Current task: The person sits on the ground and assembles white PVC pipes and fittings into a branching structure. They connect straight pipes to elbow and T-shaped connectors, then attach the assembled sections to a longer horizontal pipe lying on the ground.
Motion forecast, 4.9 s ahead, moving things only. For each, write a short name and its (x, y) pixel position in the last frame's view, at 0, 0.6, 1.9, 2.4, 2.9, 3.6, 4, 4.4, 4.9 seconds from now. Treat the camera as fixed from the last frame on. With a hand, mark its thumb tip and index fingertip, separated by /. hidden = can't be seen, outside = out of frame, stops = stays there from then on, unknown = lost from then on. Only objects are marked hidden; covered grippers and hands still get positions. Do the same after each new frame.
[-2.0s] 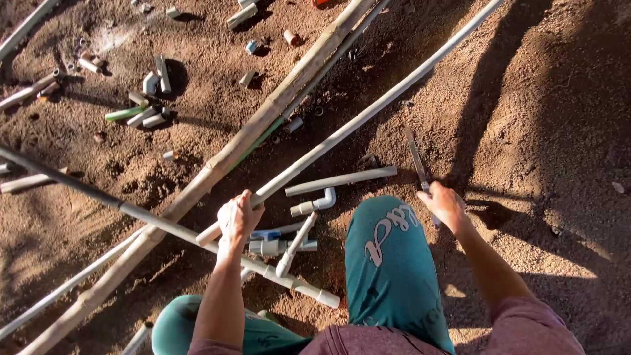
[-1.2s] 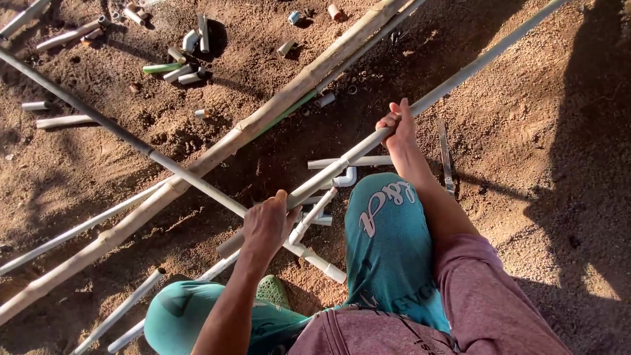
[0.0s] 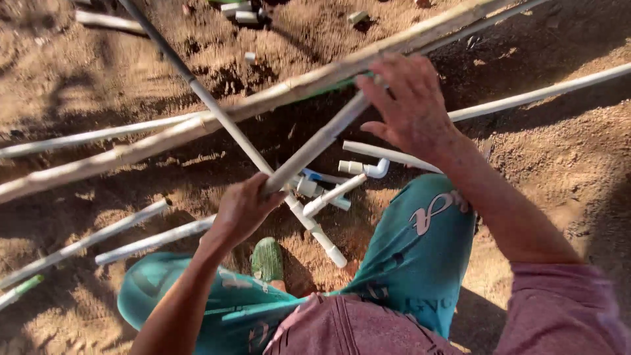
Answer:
short gray PVC pipe: (261, 192) (260, 156) (218, 175) stops
medium-length gray PVC pipe: (335, 126) (403, 107) (465, 85) hidden hidden (336, 114) (343, 107) (379, 98) (377, 98)
long PVC pipe with T-connector: (222, 118) (222, 118) (222, 118) (222, 118) (253, 121) (243, 127) (241, 125) (233, 131) (226, 132)
small PVC pipe stub: (338, 191) (338, 191) (338, 191) (338, 191) (335, 158) (328, 140) (331, 137) (353, 120) (350, 127)
left hand: (280, 197)/(271, 195) (260, 162)/(251, 158) (259, 168)/(256, 162) (338, 184)/(335, 183) (344, 166)/(341, 152) (339, 157)/(335, 150) (343, 171)/(332, 157) (340, 168)/(335, 169) (342, 167)/(336, 167)
right hand: (358, 120)/(361, 79) (374, 109)/(378, 106) (460, 43)/(465, 57) unknown

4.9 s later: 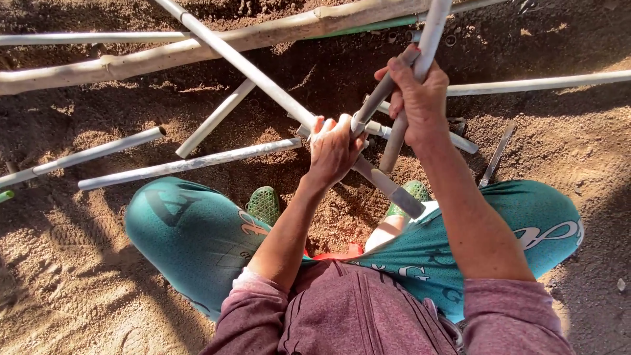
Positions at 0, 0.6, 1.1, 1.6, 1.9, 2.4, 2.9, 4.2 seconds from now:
medium-length gray PVC pipe: (426, 54) (450, 47) (501, 55) (496, 61) (452, 67) (426, 60) (420, 48) (417, 75)
long PVC pipe with T-connector: (245, 66) (239, 68) (222, 85) (232, 85) (233, 88) (231, 85) (227, 85) (232, 90)
small PVC pipe stub: (386, 85) (395, 90) (442, 85) (402, 127) stops
left hand: (360, 131)/(354, 130) (368, 136)/(355, 139) (347, 155)/(340, 159) (348, 145)/(342, 143) (348, 145)/(342, 142) (352, 149)/(343, 147) (353, 158)/(341, 155) (355, 158)/(347, 155)
right hand: (396, 61)/(403, 57) (415, 55)/(423, 58) (485, 40)/(489, 46) (480, 42)/(471, 53) (431, 48)/(425, 63) (401, 52)/(392, 58) (379, 64)/(372, 67) (393, 66)/(385, 67)

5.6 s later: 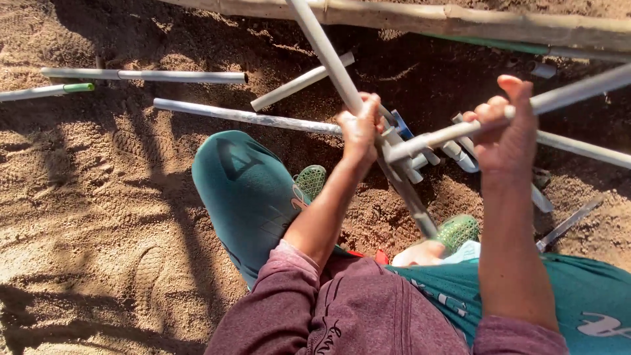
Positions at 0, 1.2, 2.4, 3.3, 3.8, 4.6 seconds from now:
medium-length gray PVC pipe: (523, 108) (463, 65) (480, 58) (350, 102) (346, 110) (362, 89)
long PVC pipe with T-connector: (325, 49) (259, 54) (263, 47) (257, 41) (268, 20) (269, 27)
left hand: (377, 100)/(373, 102) (318, 106)/(315, 111) (323, 98)/(320, 107) (312, 86)/(315, 90) (330, 72)/(307, 68) (368, 117)/(358, 105)
right hand: (522, 82)/(509, 85) (407, 74)/(403, 77) (430, 63)/(427, 62) (383, 169)/(396, 178) (380, 171)/(387, 176) (395, 154)/(392, 155)

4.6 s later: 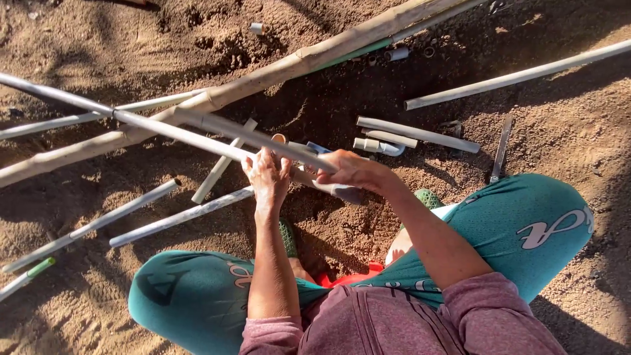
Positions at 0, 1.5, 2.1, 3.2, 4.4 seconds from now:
medium-length gray PVC pipe: (261, 141) (321, 148) stops
short gray PVC pipe: (328, 151) (328, 151) (325, 150) (316, 140) (291, 120)
PVC ball valve with blue handle: (314, 154) (315, 164) stops
left hand: (290, 155)/(278, 150) (295, 172)/(284, 169) (296, 172)/(285, 170) (297, 163)/(286, 156) (303, 165)/(294, 163)
right hand: (316, 178)/(318, 178) (332, 178)/(338, 175) (345, 163)/(347, 156) (350, 156)/(351, 149) (294, 152)/(291, 142)

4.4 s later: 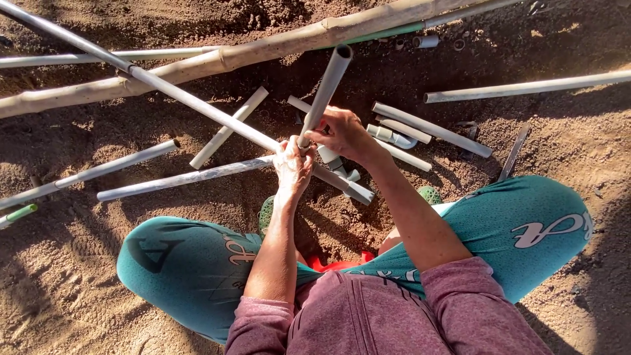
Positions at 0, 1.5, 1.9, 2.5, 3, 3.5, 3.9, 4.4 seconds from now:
short gray PVC pipe: (324, 97) (350, 95) (351, 93) (348, 100) (353, 100) (345, 100) (343, 97) (340, 95)
left hand: (314, 148)/(305, 145) (313, 158)/(309, 156) (319, 156)/(310, 159) (319, 158)/(309, 160) (320, 159)/(310, 156) (318, 156)/(309, 156) stops
right hand: (312, 132)/(309, 122) (342, 71)/(341, 52) (345, 57)/(336, 51) (342, 68)/(338, 69) (348, 67)/(342, 63) (372, 99)/(357, 111) (332, 171)/(347, 165) (330, 165)/(343, 164)

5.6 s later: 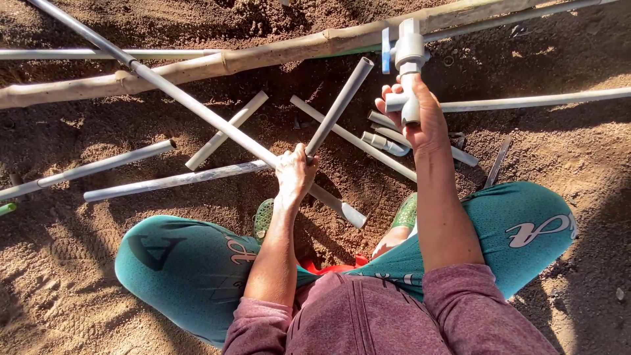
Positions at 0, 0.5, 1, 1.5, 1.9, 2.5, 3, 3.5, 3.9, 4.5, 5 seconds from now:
short gray PVC pipe: (338, 107) (343, 112) (342, 113) (342, 114) (343, 116) (341, 115) (341, 114) (339, 114) (340, 115) (336, 118) (332, 127)
PVC ball valve with blue handle: (409, 53) (416, 19) (385, 9) outside outside outside outside (443, 9) (429, 27) (395, 49) (380, 62)
right hand: (416, 71)/(402, 78) (419, 52)/(404, 48) (405, 31)/(395, 36) (425, 6)/(392, 23) (427, 16)/(379, 34) (434, 15)/outside (424, 36)/outside (414, 40)/(430, 6) (449, 12)/outside (421, 19)/(420, 15) (400, 31)/(399, 31)

